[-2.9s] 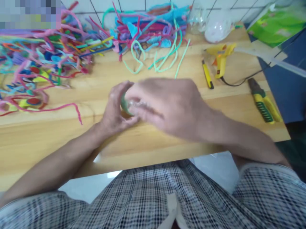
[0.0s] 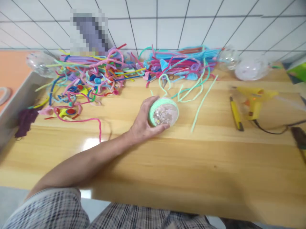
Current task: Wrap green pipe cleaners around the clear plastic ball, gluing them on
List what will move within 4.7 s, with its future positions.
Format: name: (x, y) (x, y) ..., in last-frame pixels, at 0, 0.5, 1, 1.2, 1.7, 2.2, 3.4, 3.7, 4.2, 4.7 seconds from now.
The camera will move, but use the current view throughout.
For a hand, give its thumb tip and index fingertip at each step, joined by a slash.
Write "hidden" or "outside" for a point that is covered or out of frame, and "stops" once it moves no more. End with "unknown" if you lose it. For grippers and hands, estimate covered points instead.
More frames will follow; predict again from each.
clear plastic ball wrapped in green and pink pipe cleaners: (164, 113) (165, 118) (166, 118) (166, 119) (166, 119) (166, 119) (161, 112) stops
yellow hot glue gun: (256, 99) (256, 99) (256, 99) (256, 99) (255, 92) (215, 119) (196, 135) (193, 133) (191, 133) (195, 131)
left hand: (168, 130)/(160, 99) (168, 131)/(160, 101) (168, 128)/(163, 104) (168, 129)/(164, 105) (167, 130)/(165, 104) (168, 134)/(165, 104) (166, 124)/(158, 100) (167, 127)/(159, 100) stops

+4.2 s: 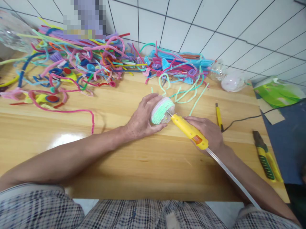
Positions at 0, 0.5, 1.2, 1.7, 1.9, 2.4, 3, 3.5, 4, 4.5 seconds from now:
yellow hot glue gun: (189, 132) (192, 130) (195, 127) (194, 127) (194, 127) (194, 128) (194, 125) (190, 132) (190, 131) (192, 130)
left hand: (165, 124)/(165, 98) (165, 124)/(165, 99) (159, 117)/(158, 99) (159, 114)/(156, 102) (155, 113)/(155, 101) (159, 111)/(154, 100) (154, 110)/(154, 100) (166, 124)/(161, 96) stops
right hand: (186, 131)/(180, 122) (187, 130)/(183, 121) (188, 128)/(184, 120) (188, 128)/(184, 120) (188, 128)/(184, 119) (187, 128)/(184, 119) (187, 127)/(185, 118) (185, 130)/(179, 124) (185, 132)/(181, 126) (185, 131)/(182, 126)

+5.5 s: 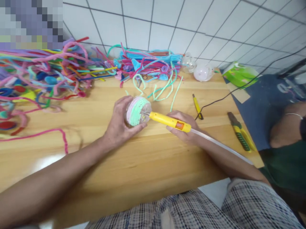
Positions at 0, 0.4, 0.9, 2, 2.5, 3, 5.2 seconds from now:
yellow hot glue gun: (170, 122) (170, 123) (169, 123) (165, 123) (165, 122) (179, 99) (183, 107)
pale pink plastic ball: (203, 72) (203, 72) (203, 72) (203, 72) (203, 72) (203, 72) (244, 100)
clear plastic ball: (188, 63) (188, 63) (188, 63) (188, 63) (188, 63) (188, 63) (275, 95)
left hand: (145, 125)/(133, 98) (146, 125)/(135, 99) (147, 126)/(135, 99) (145, 122)/(136, 100) (144, 121)/(134, 99) (133, 116)/(124, 95) unknown
right hand: (166, 128)/(165, 121) (165, 129)/(165, 122) (165, 128)/(164, 123) (164, 127)/(165, 125) (165, 127)/(165, 124) (176, 102)/(175, 104) (262, 99)/(259, 98)

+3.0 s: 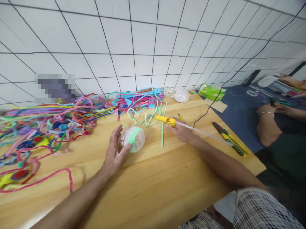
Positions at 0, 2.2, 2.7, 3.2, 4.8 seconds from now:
yellow hot glue gun: (166, 120) (173, 126) (173, 126) (173, 126) hidden
pale pink plastic ball: (181, 95) (215, 112) (217, 118) hidden hidden
clear plastic ball: (169, 92) (228, 106) (230, 112) hidden hidden
right hand: (165, 124)/(165, 124) (226, 109)/(225, 108) (235, 113)/(229, 116) (230, 123)/(228, 132) unknown

